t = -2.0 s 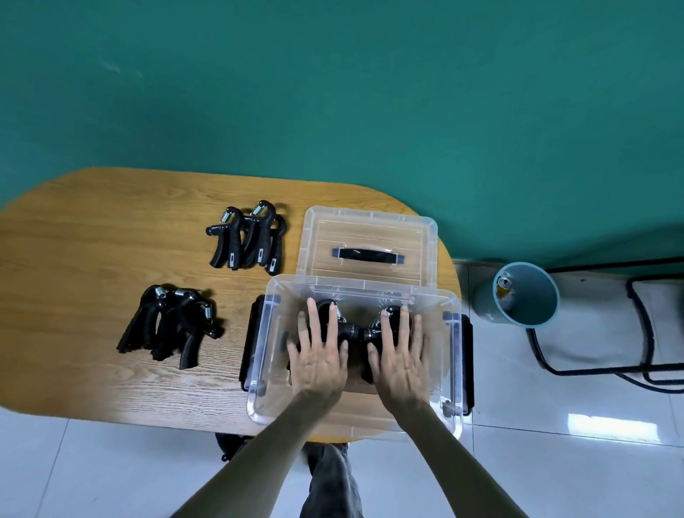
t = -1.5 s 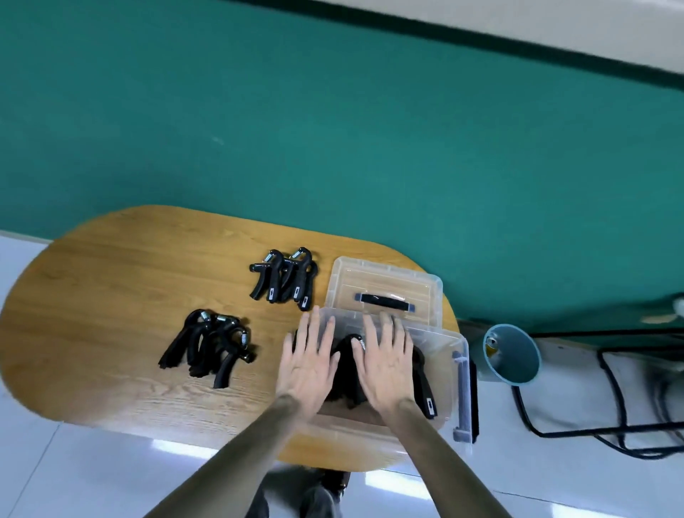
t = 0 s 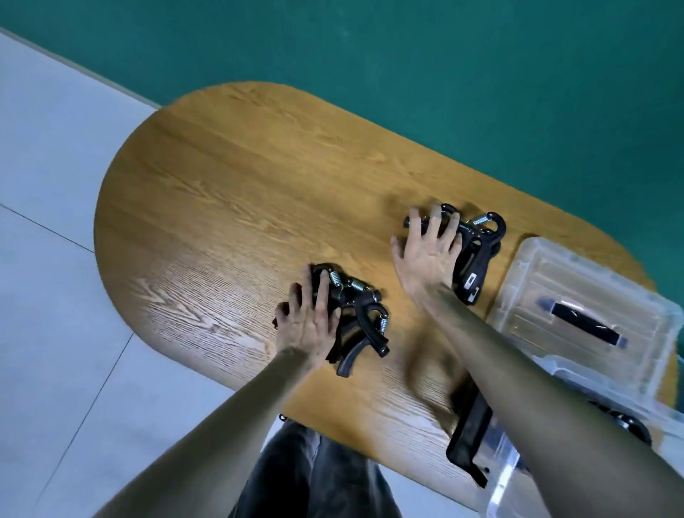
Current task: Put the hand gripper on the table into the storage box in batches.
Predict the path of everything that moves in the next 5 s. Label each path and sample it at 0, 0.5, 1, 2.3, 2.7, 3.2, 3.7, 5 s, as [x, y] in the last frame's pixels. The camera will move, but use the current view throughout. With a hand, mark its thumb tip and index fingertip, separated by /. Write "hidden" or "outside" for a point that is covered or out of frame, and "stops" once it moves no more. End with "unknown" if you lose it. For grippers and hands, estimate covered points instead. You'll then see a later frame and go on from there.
black hand gripper bunch: [312, 304] [311, 303] [310, 302] [549, 445] [606, 468] [558, 431] [548, 422] hidden
black hand gripper bunch: [438, 237] [439, 240] [439, 243] [620, 448] [673, 482] [626, 457] [612, 449] hidden

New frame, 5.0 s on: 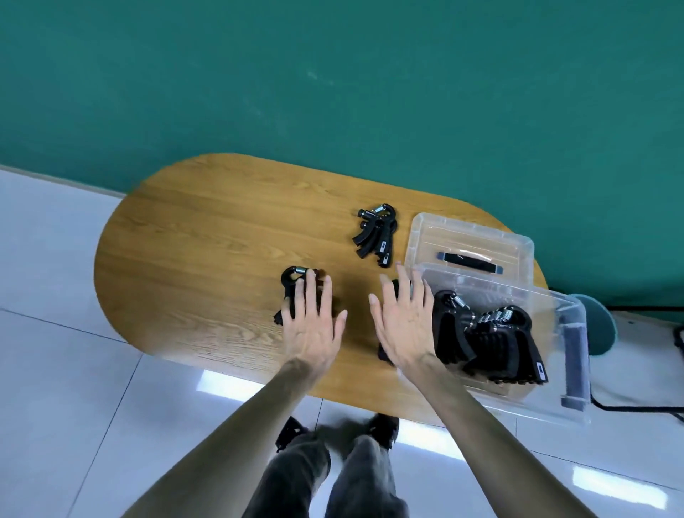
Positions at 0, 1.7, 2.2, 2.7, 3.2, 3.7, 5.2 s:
black hand gripper bunch: [300, 292] hidden hidden [296, 289] [277, 290] [380, 300] [461, 318]
black hand gripper bunch: [376, 232] hidden hidden [370, 228] [372, 263] [461, 308] [517, 332]

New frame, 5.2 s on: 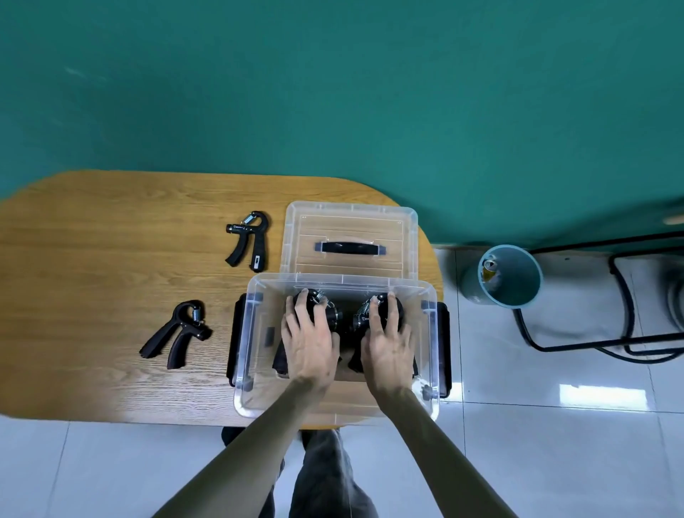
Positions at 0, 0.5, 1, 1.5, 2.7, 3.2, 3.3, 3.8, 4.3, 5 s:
black hand gripper: [180, 332] [180, 332] [180, 332] [180, 332] hidden hidden hidden [127, 334] [102, 359] [287, 330]
black hand gripper: [250, 238] [250, 238] [250, 238] [250, 238] hidden hidden hidden [193, 293] [222, 346] [367, 336]
left hand: [327, 338]/[320, 307] [318, 333]/[300, 299] [218, 344]/[204, 306] [127, 351]/[116, 315] unknown
right hand: [370, 341]/[377, 302] [343, 330]/[361, 298] [235, 334]/[254, 299] [149, 338]/[172, 298] unknown

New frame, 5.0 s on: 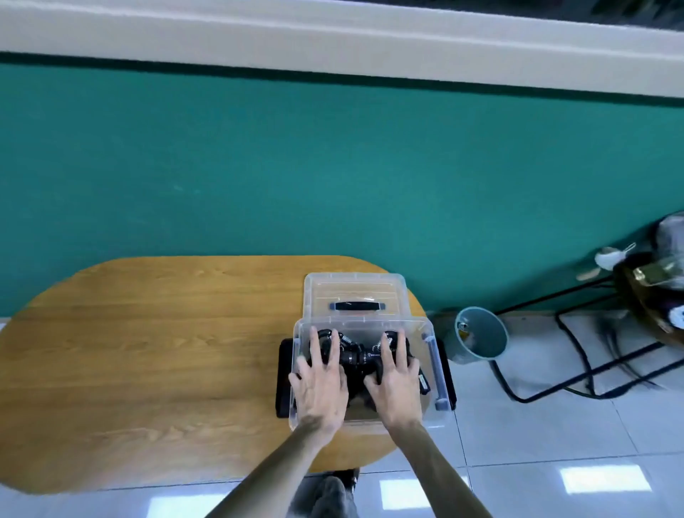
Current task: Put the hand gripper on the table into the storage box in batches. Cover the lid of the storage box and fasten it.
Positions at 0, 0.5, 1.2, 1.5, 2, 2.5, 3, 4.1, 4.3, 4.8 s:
clear box lid with black handle: [357, 304] [357, 304] [357, 304] [357, 304] [357, 304] [360, 305] [363, 298] [368, 273] [366, 263] [362, 257]
left hand: [337, 368]/[330, 329] [353, 355]/[345, 323] [356, 348]/[336, 322] [349, 315]/[333, 296] [347, 276]/[337, 254] [339, 297]/[330, 279] [342, 295]/[332, 278] [356, 262]/[347, 247] [352, 254]/[342, 237] [347, 241]/[337, 225]
right hand: [371, 378]/[387, 337] [388, 368]/[396, 333] [384, 344]/[393, 321] [383, 314]/[393, 294] [395, 276]/[399, 259] [389, 299]/[387, 289] [388, 293]/[391, 278] [392, 270]/[399, 255] [391, 258]/[398, 244] [391, 251]/[399, 231]

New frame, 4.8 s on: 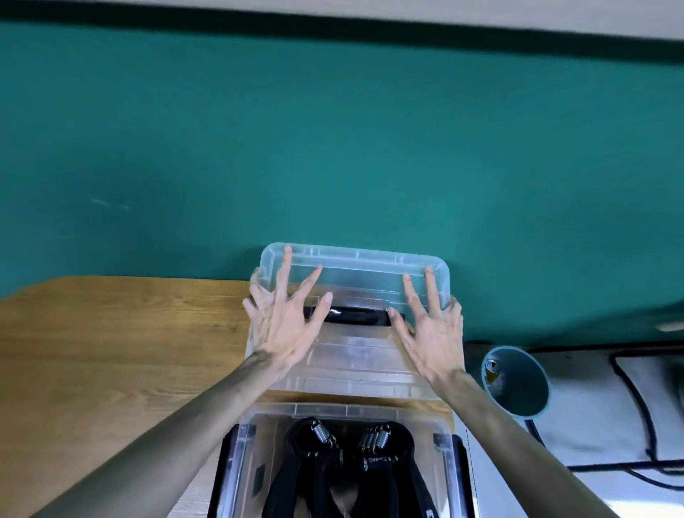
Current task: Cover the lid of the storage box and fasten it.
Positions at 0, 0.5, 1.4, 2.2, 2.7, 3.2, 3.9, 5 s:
clear box lid with black handle: [351, 316] [339, 438] [344, 491] [344, 485] [344, 495] stops
left hand: [327, 295]/[317, 266] [310, 416]/[301, 376] [300, 480]/[289, 424] [298, 476]/[286, 420] [277, 489]/[240, 437] [277, 486]/[239, 436] [273, 486]/[252, 437] [290, 494]/[271, 439]
right hand: [394, 309]/[409, 277] [389, 425]/[404, 383] [394, 488]/[412, 437] [391, 481]/[409, 431] [423, 496]/[454, 451] [425, 493]/[457, 452] [421, 501]/[442, 454] [403, 496]/[437, 455]

